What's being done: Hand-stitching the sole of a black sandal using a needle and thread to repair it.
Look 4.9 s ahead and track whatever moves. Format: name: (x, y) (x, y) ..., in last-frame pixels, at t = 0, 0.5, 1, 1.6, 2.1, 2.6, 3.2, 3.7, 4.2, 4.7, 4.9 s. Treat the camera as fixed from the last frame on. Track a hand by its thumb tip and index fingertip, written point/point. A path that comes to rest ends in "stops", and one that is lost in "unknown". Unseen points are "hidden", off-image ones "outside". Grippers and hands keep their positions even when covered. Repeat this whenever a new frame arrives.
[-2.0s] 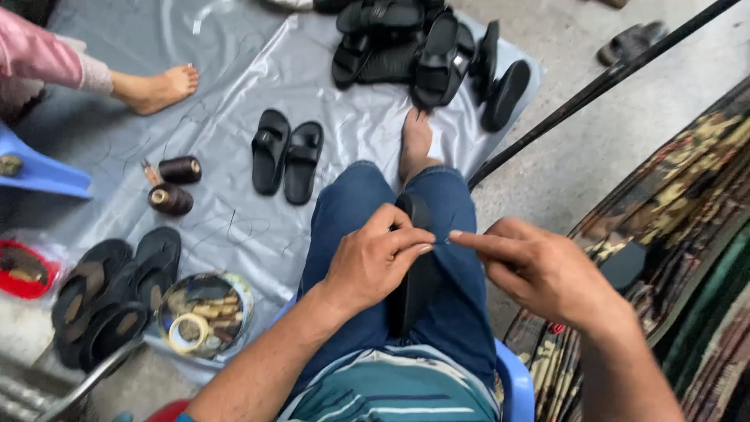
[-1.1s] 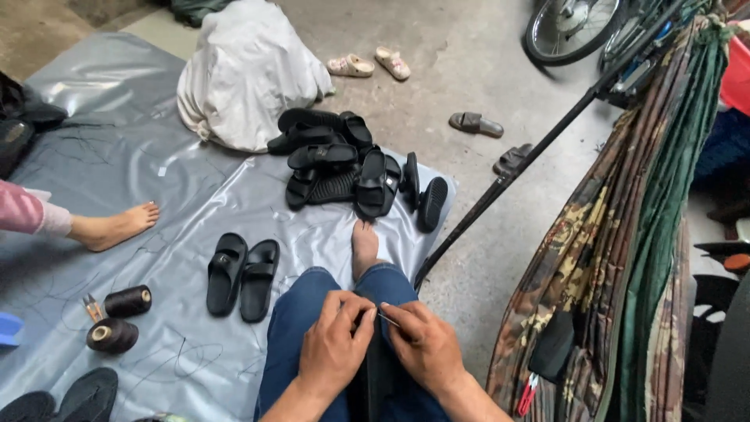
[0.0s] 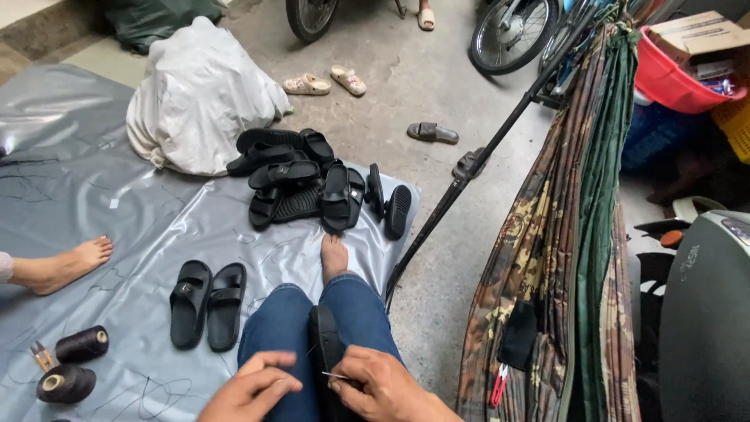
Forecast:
black sandal with ribbed sole: (327, 358) (327, 358) (327, 358) (327, 358) (333, 377) (326, 365) (326, 365) (335, 363) (388, 374) (382, 378) (375, 377)
red thread snips: (499, 384) (499, 384) (499, 384) (500, 381) (439, 352) (351, 335) (341, 335) (407, 336) (447, 343) (431, 344) (435, 353)
stitching awl needle: (336, 375) (363, 328) (397, 330) hidden hidden (363, 324) hidden hidden (459, 338) hidden hidden
left hand: (286, 381)/(300, 388) (320, 368)/(316, 330) (245, 371)/(262, 348) (331, 352)/(316, 311) (338, 345)/(337, 344) (301, 335)/(306, 333) (309, 339)/(314, 338) (314, 358)/(324, 327) (395, 332)/(415, 317) (396, 339)/(416, 322) (373, 326)/(390, 316)
right hand: (334, 382)/(334, 384) (353, 338)/(351, 347) (382, 345)/(375, 350) (489, 386)/(507, 388) (435, 358)/(436, 331) (344, 347)/(343, 319) (334, 343)/(334, 330) (391, 342)/(398, 320) (436, 350)/(440, 332) (421, 349)/(427, 333) (424, 350)/(430, 338)

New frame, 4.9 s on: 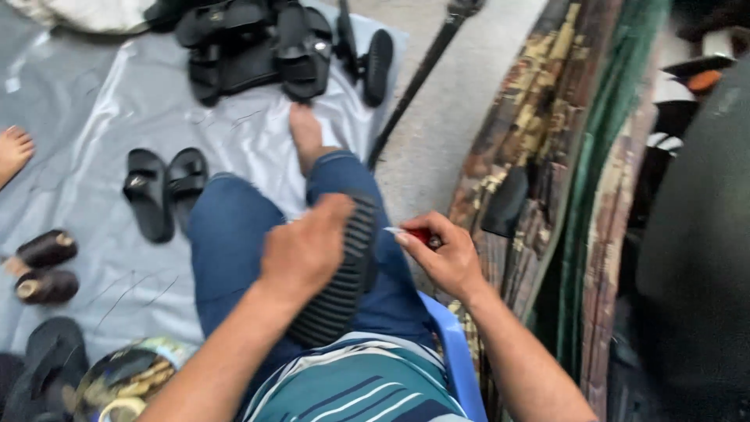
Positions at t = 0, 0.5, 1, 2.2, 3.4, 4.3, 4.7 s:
black sandal with ribbed sole: (340, 275) (339, 285) (287, 208) (294, 238) (299, 234) (300, 247) (300, 247)
red thread snips: (412, 236) (450, 254) (478, 268) stops
stitching awl needle: hidden hidden hidden (346, 276) (323, 287) hidden hidden
left hand: (335, 220)/(354, 206) (344, 213)/(346, 210) (271, 275)/(270, 227) (300, 307)/(275, 262) (315, 311)/(304, 276) (289, 316)/(274, 282) unknown
right hand: (398, 238)/(406, 224) (451, 244)/(446, 233) (316, 306)/(333, 271) (322, 303)/(317, 264) (353, 292)/(323, 283) (311, 313)/(306, 299) (269, 341)/(302, 343)

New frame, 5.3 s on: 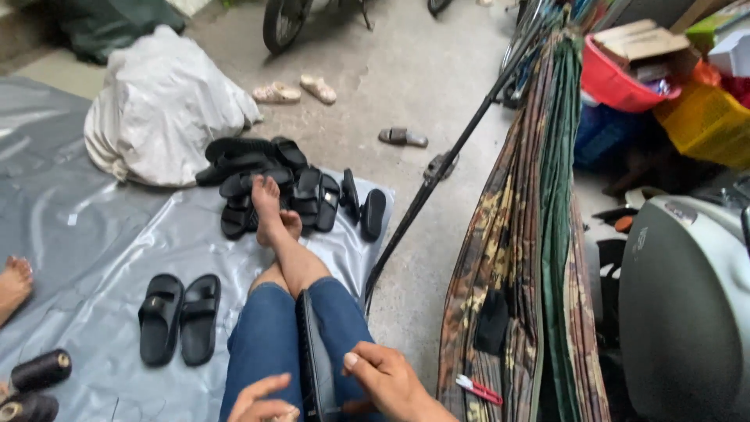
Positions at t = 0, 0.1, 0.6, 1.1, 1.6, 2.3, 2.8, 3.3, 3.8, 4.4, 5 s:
stitching awl needle: hidden hidden (310, 410) hidden hidden (374, 383) (336, 321) (296, 247) (311, 307) (337, 410) (323, 407)
right hand: (346, 357)/(348, 376) (335, 376)/(342, 394) (337, 417)/(322, 404) (447, 335)/(427, 324) (364, 402)/(351, 378) (359, 397)/(356, 397) (337, 333)/(344, 326) (300, 261)/(308, 256) (363, 249)/(373, 249) outside/(331, 406) (355, 405)/(328, 403)

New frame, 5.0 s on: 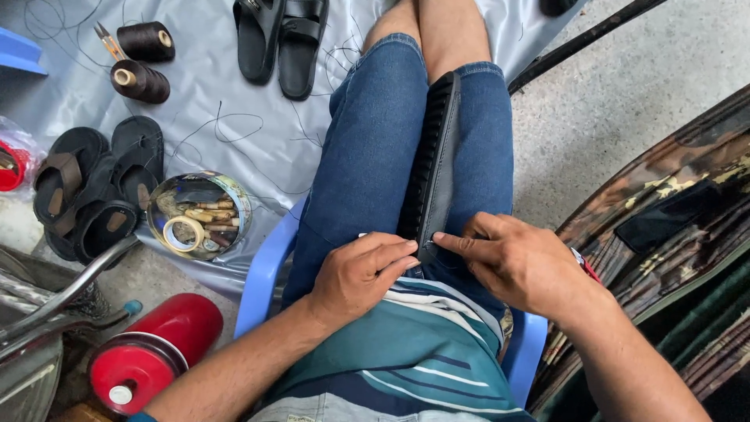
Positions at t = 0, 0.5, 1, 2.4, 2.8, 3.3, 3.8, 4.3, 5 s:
stitching awl needle: (430, 241) (429, 241) (429, 240) (424, 239) (422, 234) (431, 240) (441, 247) (447, 250) (453, 246)
left hand: (414, 259)/(420, 244) (415, 259)/(421, 244) (422, 265)/(428, 247) (379, 282)/(385, 277) (406, 246)/(417, 218) (423, 260)/(439, 223) (431, 251)/(436, 246) (419, 270)/(429, 265) (405, 270)/(421, 247)
right hand: (469, 259)/(437, 241) (455, 252)/(434, 238) (451, 250)/(434, 240) (454, 255)/(439, 242) (450, 257)/(433, 240) (515, 278)/(480, 236) (453, 253)/(445, 248) (451, 258)/(459, 253) (604, 217)/(604, 207)

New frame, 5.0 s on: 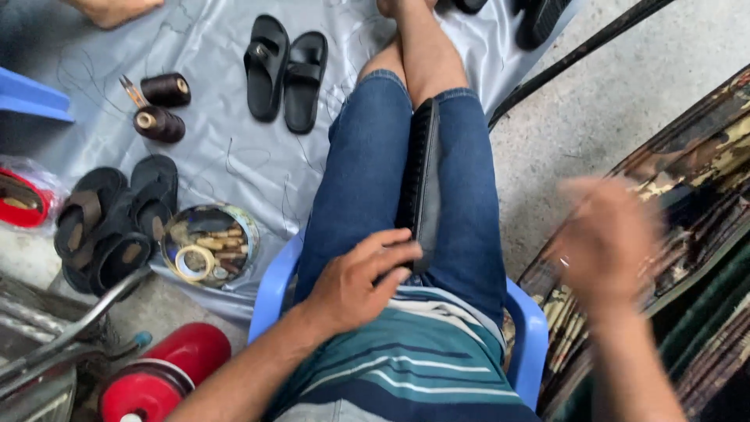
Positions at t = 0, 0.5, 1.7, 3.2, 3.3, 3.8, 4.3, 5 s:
stitching awl needle: (446, 249) (449, 246) hidden hidden (420, 243) (420, 243) hidden hidden
left hand: (403, 273)/(416, 251) (401, 299)/(406, 312) (310, 216)/(312, 227) (417, 264)/(420, 248) (420, 264)/(421, 250) (403, 263)/(416, 260) (393, 254)/(441, 233) (435, 247)/(439, 245)
right hand: (574, 213)/(571, 203) (444, 245)/(441, 239) (452, 286)/(444, 260) (446, 260)/(426, 247) (442, 259)/(429, 248) (450, 254)/(432, 242) (467, 272)/(440, 249) (467, 265)/(461, 224)

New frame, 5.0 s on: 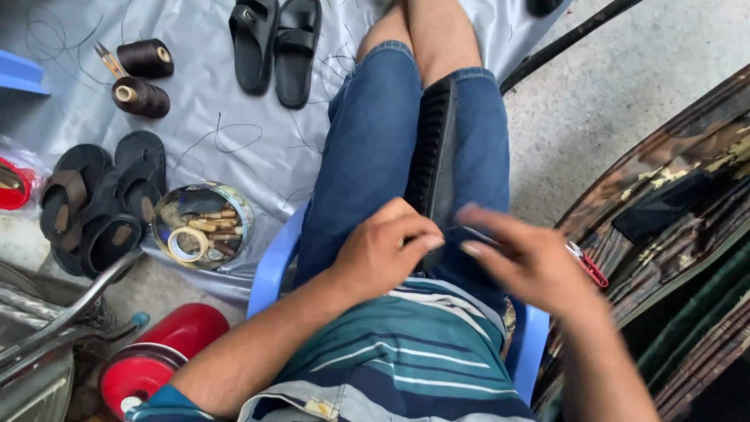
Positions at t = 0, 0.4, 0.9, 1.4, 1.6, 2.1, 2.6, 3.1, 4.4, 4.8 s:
stitching awl needle: hidden (442, 244) (458, 251) (455, 229) (469, 236) (435, 233) (435, 236) (430, 229) hidden (498, 229)
left hand: (435, 242)/(440, 239) (419, 264)/(428, 261) (394, 256)/(408, 231) (406, 255)/(420, 237) (373, 246)/(387, 222) (420, 259)/(421, 231) (420, 255)/(426, 239) (423, 253)/(427, 234) (442, 264)/(447, 212) (431, 232)/(434, 235)
right hand: (469, 262)/(464, 219) (448, 263)/(452, 257) (463, 253)/(461, 232) (444, 229)/(442, 225) (455, 245)/(448, 227) (466, 243)/(439, 235) (471, 256)/(438, 237) (446, 237)/(433, 226) (530, 250)/(496, 211) (502, 246)/(488, 196)

